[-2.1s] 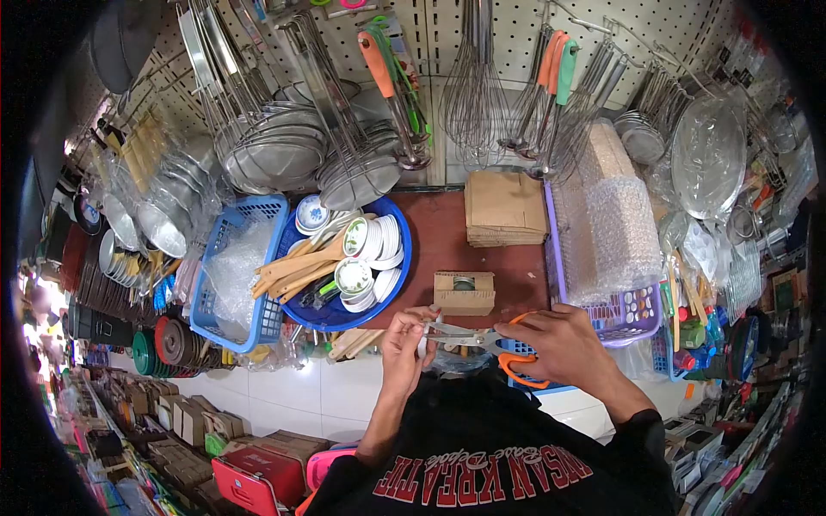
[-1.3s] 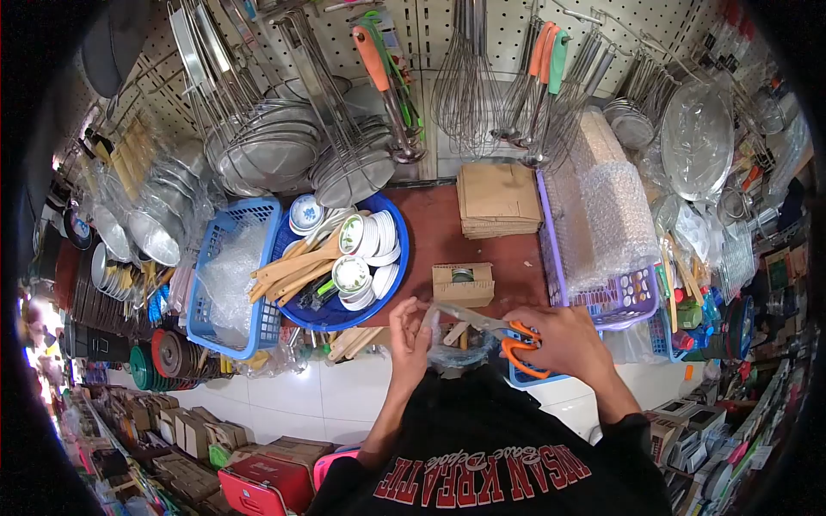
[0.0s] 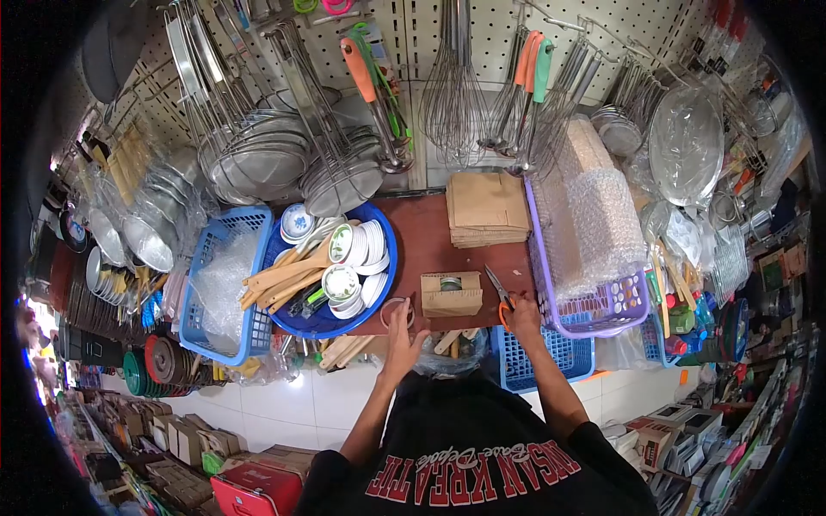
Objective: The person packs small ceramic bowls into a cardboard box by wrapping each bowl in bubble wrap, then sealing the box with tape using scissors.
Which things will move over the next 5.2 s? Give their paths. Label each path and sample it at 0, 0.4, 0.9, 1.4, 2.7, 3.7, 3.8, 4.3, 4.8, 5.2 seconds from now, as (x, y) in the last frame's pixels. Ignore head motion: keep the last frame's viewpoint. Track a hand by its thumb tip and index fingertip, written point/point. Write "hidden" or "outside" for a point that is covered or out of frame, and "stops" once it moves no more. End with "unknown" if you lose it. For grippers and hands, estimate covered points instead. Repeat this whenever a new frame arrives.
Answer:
strip of clear tape: hidden (443, 320) (465, 321) (457, 291) (450, 287) (450, 288) (450, 289) (451, 288) (451, 288) hidden
left hand: (428, 330)/(407, 299) (443, 325)/(423, 290) (466, 323)/(448, 279) (431, 295)/(427, 276) (430, 302)/(431, 293) (448, 310)/(452, 302) stops
right hand: (507, 312)/(511, 297) (504, 302)/(507, 288) (475, 316)/(471, 310) (483, 295)/(484, 293) (463, 288)/(466, 285) (462, 287)/(469, 276) (461, 289)/(469, 277) (459, 285)/(468, 274) (460, 288)/(470, 276) (457, 295)/(466, 274)

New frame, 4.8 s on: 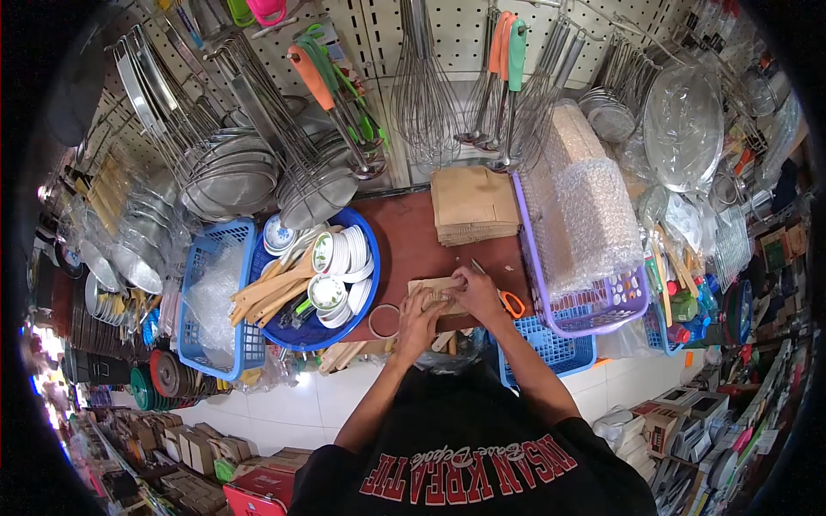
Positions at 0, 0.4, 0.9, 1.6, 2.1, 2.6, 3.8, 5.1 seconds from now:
small cardboard box: (438, 297) (437, 296) (440, 296) (443, 301) (443, 340) (366, 388) (235, 346) (309, 385)
bubble wrap sheet: (216, 297) (216, 297) (216, 297) (216, 297) (216, 297) (216, 297) (224, 307) (240, 375)
left hand: (437, 315)/(445, 302) (437, 314)/(442, 303) (421, 293)/(410, 275) (421, 296)/(405, 281) (426, 350)/(406, 333) (343, 402)/(324, 379) (230, 312)/(220, 308) (226, 396)/(220, 377)
right hand: (448, 291)/(457, 277) (445, 298)/(453, 275) (443, 297)/(463, 274) (446, 298)/(456, 277) (450, 339)/(450, 303) (369, 385)/(366, 355) (231, 343)/(236, 312) (312, 381)/(304, 337)

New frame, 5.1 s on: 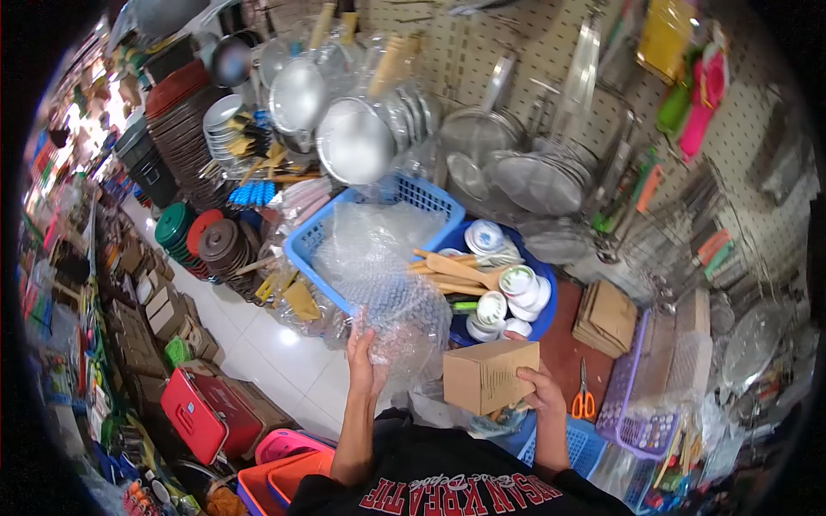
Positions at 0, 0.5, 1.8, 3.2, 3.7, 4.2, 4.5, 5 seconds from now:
small cardboard box: (490, 375) (543, 443) (572, 398) (576, 361) (574, 370) (577, 370) (575, 370) (563, 372)
bubble wrap sheet: (403, 322) (521, 369) (568, 341) (547, 332) (552, 334) (559, 333) (568, 333) (569, 334)
left hand: (373, 330)/(366, 307) (501, 403)/(498, 381) (557, 357)/(553, 343) (533, 369)/(552, 334) (539, 370)/(557, 334) (552, 351)/(558, 333) (540, 397)/(542, 389) (530, 401)/(535, 388)
right hand: (517, 373)/(508, 335) (570, 443)/(559, 407) (583, 395)/(580, 386) (593, 367)/(582, 360) (589, 376)/(582, 369) (591, 377)/(584, 371) (587, 377)/(582, 372) (576, 369)/(576, 359)

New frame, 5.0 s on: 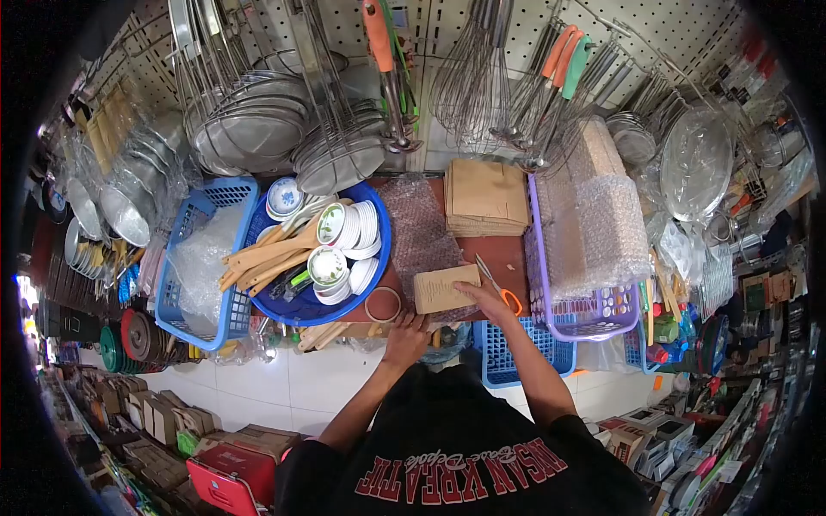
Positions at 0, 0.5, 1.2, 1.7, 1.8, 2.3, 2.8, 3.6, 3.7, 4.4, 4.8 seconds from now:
left hand: (429, 335)/(427, 318) (424, 342)/(425, 327) (429, 332)/(424, 314) (419, 342)/(414, 331) (420, 343)/(414, 332) (421, 339)/(416, 325) (434, 330)/(426, 307) (435, 257)/(424, 254) (442, 268)/(436, 256) (429, 325)/(435, 305) (428, 324)/(432, 303)
right hand: (457, 282)/(460, 265) (458, 283)/(459, 269) (465, 277)/(467, 260) (448, 292)/(451, 272) (446, 293)/(450, 271) (445, 293)/(451, 271) (449, 291)/(462, 263) (461, 326)/(448, 287) (462, 326)/(447, 286) (462, 324)/(446, 293) (464, 323)/(445, 293)

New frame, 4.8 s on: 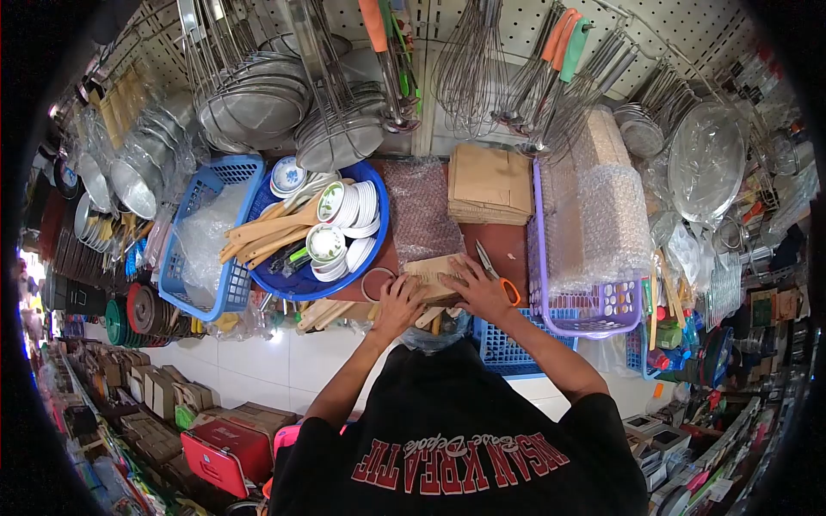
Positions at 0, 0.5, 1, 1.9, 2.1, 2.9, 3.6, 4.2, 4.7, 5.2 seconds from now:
bubble wrap sheet: (425, 227) (423, 226) (425, 233) (424, 223) (424, 221) (427, 244) (432, 249) (433, 255) stops
left hand: (422, 307)/(427, 286) (421, 304)/(427, 278) (423, 319)/(428, 287) (442, 233)/(430, 238) (441, 227)/(425, 240) (447, 322)/(457, 294) (440, 308)/(458, 269) (448, 308)/(452, 262) (449, 316)/(451, 270) (448, 314)/(445, 272)
right hand: (459, 309)/(441, 277) (464, 296)/(440, 272) (464, 308)/(445, 281) (467, 291)/(446, 261) (466, 283)/(449, 258) (462, 291)/(444, 287) (461, 270)/(457, 270) (439, 248)/(437, 243) (429, 255)/(421, 237) (448, 304)/(440, 251)

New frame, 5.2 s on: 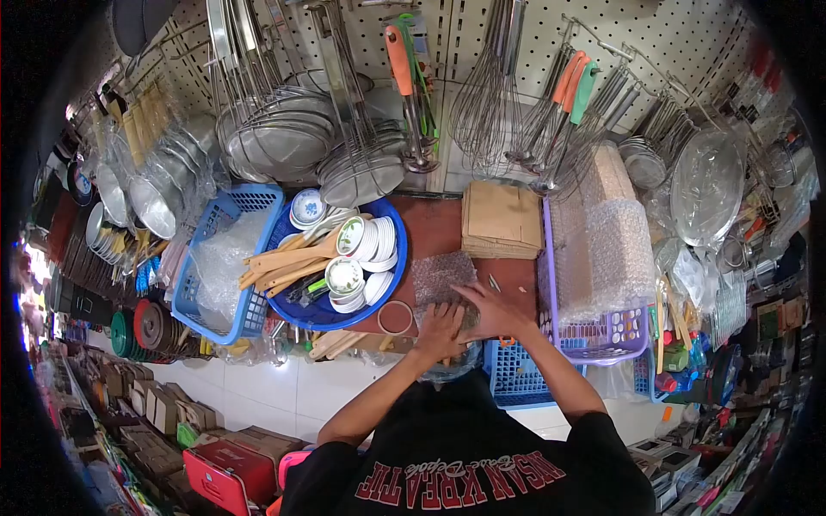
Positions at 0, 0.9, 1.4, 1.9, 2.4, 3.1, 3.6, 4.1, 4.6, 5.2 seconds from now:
small cardboard box: (449, 322) (456, 330) (456, 333) (457, 321) (455, 312) (458, 310) (457, 300) stops
bubble wrap sheet: (445, 292) (450, 297) (451, 298) (453, 294) (456, 293) (459, 293) (459, 288) (459, 286) (458, 290) (462, 297)
left hand: (462, 346)/(460, 305) (451, 353)/(457, 310) (449, 356)/(452, 314) (449, 347)/(440, 302) (450, 326)/(436, 290) (450, 301)/(436, 283) (455, 289)/(441, 285) (456, 287)/(434, 281) (450, 287)/(429, 281) (450, 282)/(431, 264)
right hand: (464, 335)/(456, 285) (474, 346)/(468, 309) (475, 355)/(469, 312) (473, 347)/(474, 303) (472, 329)/(479, 294) (475, 307)/(476, 293) (477, 295)/(476, 294) (473, 275)/(479, 262) (463, 273)/(458, 266) (454, 281)/(456, 279)

